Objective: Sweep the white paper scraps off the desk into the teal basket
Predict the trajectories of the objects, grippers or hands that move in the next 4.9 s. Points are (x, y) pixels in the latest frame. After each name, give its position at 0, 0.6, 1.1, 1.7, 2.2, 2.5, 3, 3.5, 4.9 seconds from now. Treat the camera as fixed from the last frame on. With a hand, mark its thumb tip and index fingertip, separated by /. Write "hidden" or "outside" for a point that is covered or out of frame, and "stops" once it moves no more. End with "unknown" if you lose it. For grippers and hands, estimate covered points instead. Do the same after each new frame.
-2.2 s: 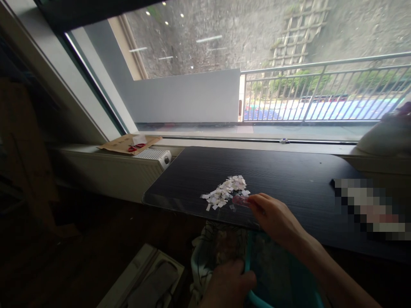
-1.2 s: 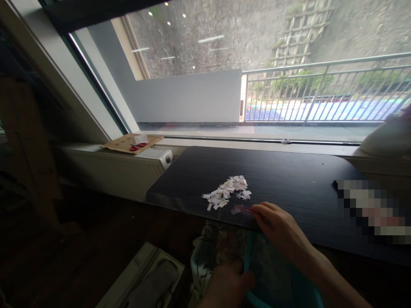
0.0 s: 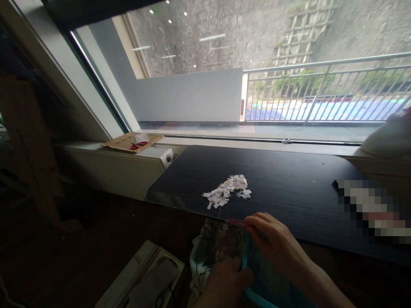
pink transparent protractor: (236, 222) (254, 192) (257, 197) (263, 197) (274, 198) (283, 200) (286, 202) (284, 201) (278, 209)
teal basket: (268, 275) (275, 269) (277, 272) (276, 272) (274, 272) (275, 273) stops
left hand: outside/(246, 286) (246, 297)/(247, 285) (246, 306)/(246, 285) (246, 303)/(246, 285) stops
right hand: (249, 225)/(242, 227) (265, 196)/(259, 195) (269, 201)/(263, 201) (274, 200)/(270, 205) (283, 201)/(283, 208) (290, 203)/(293, 210) (297, 206)/(301, 213) (292, 202)/(295, 210) (288, 212)/(283, 214)

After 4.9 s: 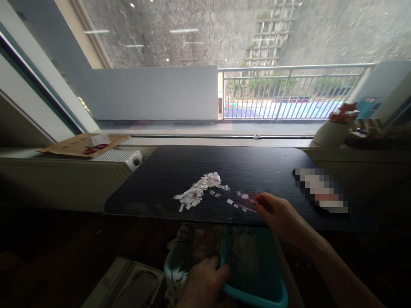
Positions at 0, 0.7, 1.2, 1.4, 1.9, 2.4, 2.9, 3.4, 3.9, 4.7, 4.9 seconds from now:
pink transparent protractor: (248, 202) (261, 196) (254, 201) (261, 203) (245, 206) (239, 218) (226, 223) (254, 208) (258, 207) (246, 216) (253, 219)
teal basket: (251, 263) (251, 263) (252, 264) (254, 265) (264, 269) (259, 272) (247, 271) (249, 260) stops
left hand: (222, 297)/(224, 284) (224, 299)/(224, 284) (223, 301)/(225, 285) (225, 300)/(227, 285) outside/(240, 289) (242, 307)/(239, 286) (222, 293)/(226, 280) (216, 294)/(221, 283) (215, 289)/(220, 280) stops
right hand: (256, 204)/(253, 207) (267, 198)/(267, 202) (264, 205)/(261, 209) (272, 210)/(269, 211) (252, 212)/(248, 214) (252, 228)/(247, 226) (240, 228)/(233, 228) (264, 220)/(258, 218) (271, 210)/(263, 211) (260, 222)/(253, 221) (266, 225)/(259, 223)

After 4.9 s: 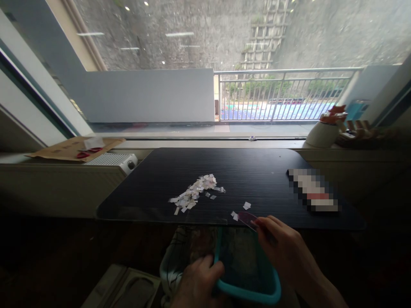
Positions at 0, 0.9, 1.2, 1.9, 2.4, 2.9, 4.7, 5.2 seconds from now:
pink transparent protractor: (248, 220) (244, 214) (222, 213) (242, 218) (225, 220) (252, 207) (229, 197) (227, 195)
teal basket: (245, 263) (246, 266) (240, 272) (251, 269) (246, 273) (242, 263) stops
left hand: (213, 294)/(218, 284) (219, 297)/(222, 285) (222, 302)/(222, 283) (231, 305)/(231, 283) (230, 307)/(229, 288) (212, 297)/(212, 289) (214, 290)/(213, 293) unknown
right hand: (260, 225)/(254, 224) (254, 223)/(250, 224) (233, 220)/(229, 222) (249, 229)/(245, 224) (236, 233)/(230, 231) (265, 213)/(259, 211) (237, 201)/(234, 202) (236, 194)/(234, 196)

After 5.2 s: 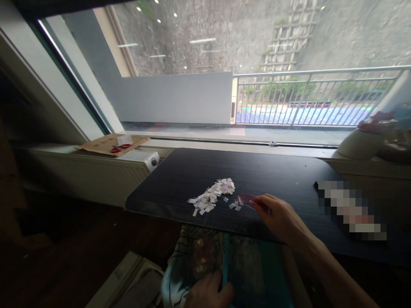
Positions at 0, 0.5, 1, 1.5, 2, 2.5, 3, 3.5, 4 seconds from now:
pink transparent protractor: (247, 201) (252, 202) (236, 213) (238, 199) (254, 207) (238, 222) (232, 218) (233, 224) (231, 232)
right hand: (257, 202)/(253, 204) (260, 209)/(255, 208) (246, 218)/(241, 220) (250, 204)/(246, 207) (264, 213)/(258, 214) (251, 224)/(245, 226) (242, 227)/(238, 230) (243, 235)/(238, 236) (243, 240)/(238, 244)

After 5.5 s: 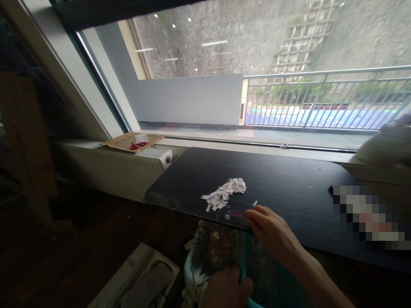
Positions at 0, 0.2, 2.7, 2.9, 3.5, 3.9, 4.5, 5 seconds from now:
pink transparent protractor: (236, 214) (234, 212) (275, 202) (274, 207) (279, 215) (279, 223) (273, 212) (284, 213)
teal basket: (270, 276) (269, 275) (262, 265) (265, 260) (263, 269) (263, 266) (263, 265) (274, 280)
left hand: (240, 289)/(242, 290) (239, 289)/(242, 289) (233, 283)/(237, 273) (243, 281)/(242, 269) (232, 294)/(235, 282) (235, 289)/(237, 280) (234, 285)/(237, 279) (242, 304)/(244, 292)
right hand: (250, 215)/(243, 216) (247, 215)/(240, 216) (285, 210)/(280, 207) (280, 213)/(276, 212) (290, 217)/(282, 213) (292, 221)/(285, 221) (286, 218)/(276, 211) (293, 214)/(285, 211)

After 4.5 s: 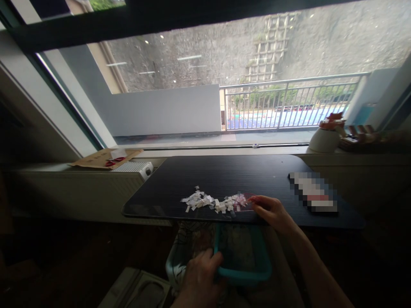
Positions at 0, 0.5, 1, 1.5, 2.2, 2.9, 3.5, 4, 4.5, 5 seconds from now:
pink transparent protractor: (243, 203) (252, 202) (251, 205) (251, 213) (255, 213) (264, 204) (258, 207) (263, 208) (254, 216) (241, 211)
teal basket: (242, 252) (251, 263) (243, 255) stops
left hand: (217, 277)/(220, 270) (225, 291)/(227, 280) (219, 280)/(220, 274) (220, 279)/(220, 273) (221, 278)/(221, 271) (219, 277)/(221, 271) (220, 277)/(223, 271) (220, 277)/(223, 271) (221, 277)/(223, 270) (222, 281)/(224, 271)
right hand: (252, 206)/(246, 202) (259, 201)/(254, 200) (261, 202)/(256, 203) (259, 209)/(255, 210) (265, 209)/(260, 211) (273, 205)/(269, 204) (267, 209)/(262, 206) (274, 214)/(269, 210) (264, 220)/(258, 219) (249, 218)/(243, 215)

